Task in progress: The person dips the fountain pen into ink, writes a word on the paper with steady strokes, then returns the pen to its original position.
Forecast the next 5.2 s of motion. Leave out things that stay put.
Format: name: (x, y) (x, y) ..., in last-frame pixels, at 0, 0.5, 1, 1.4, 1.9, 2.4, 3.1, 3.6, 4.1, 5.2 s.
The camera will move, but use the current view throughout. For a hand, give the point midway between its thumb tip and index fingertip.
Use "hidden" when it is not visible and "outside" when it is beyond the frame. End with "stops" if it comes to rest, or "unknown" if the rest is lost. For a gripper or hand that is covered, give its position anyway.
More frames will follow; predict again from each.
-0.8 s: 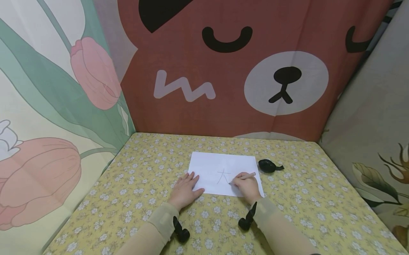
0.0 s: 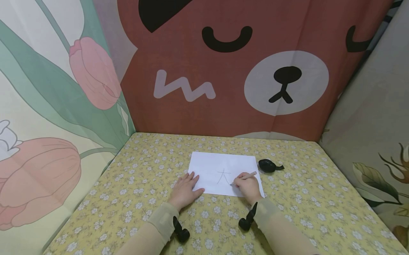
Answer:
slim beige pen: (244, 178) (245, 178) (246, 177) (248, 173) (257, 172) (270, 172) (283, 172) (290, 173) (286, 172) (284, 174)
right hand: (237, 183) (238, 182) (237, 178) (242, 172) (254, 169) (268, 168) (286, 168) (294, 170) (289, 173) (289, 176)

